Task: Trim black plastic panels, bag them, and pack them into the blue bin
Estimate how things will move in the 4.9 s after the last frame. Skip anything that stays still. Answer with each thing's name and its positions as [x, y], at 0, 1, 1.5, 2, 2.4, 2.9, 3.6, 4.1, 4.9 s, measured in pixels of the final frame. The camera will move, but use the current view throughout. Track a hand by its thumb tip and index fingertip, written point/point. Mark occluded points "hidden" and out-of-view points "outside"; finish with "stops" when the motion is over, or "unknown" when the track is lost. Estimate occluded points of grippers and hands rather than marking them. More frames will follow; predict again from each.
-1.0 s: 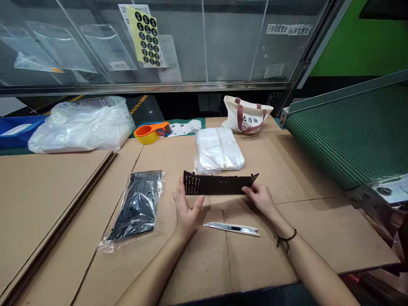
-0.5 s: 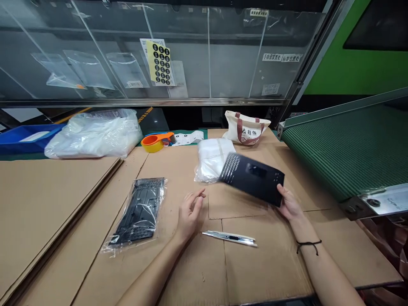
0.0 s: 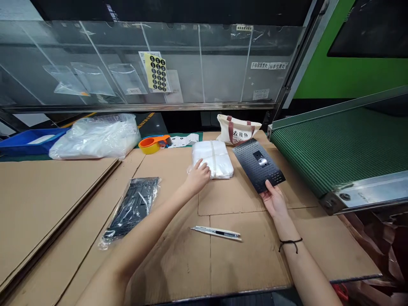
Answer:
black perforated plastic panel: [259, 166] [228, 182] [234, 178] [257, 164] [236, 233] [236, 227] [222, 217] [233, 197] [230, 198]
clear plastic bag: hidden [205, 170] [203, 165] [207, 172] [211, 179] [209, 182] [209, 184] [231, 194] [234, 198]
left hand: [205, 173]/[211, 177] [209, 163]/[206, 167] [203, 155]/[201, 155] unknown
right hand: [266, 181]/[266, 178] [242, 196]/[240, 197] [245, 191]/[243, 188] [271, 184]/[266, 181] [265, 242]/[261, 238] [243, 251]/[244, 247] [230, 239]/[232, 233] [239, 230]/[237, 225] [246, 232]/[236, 220]

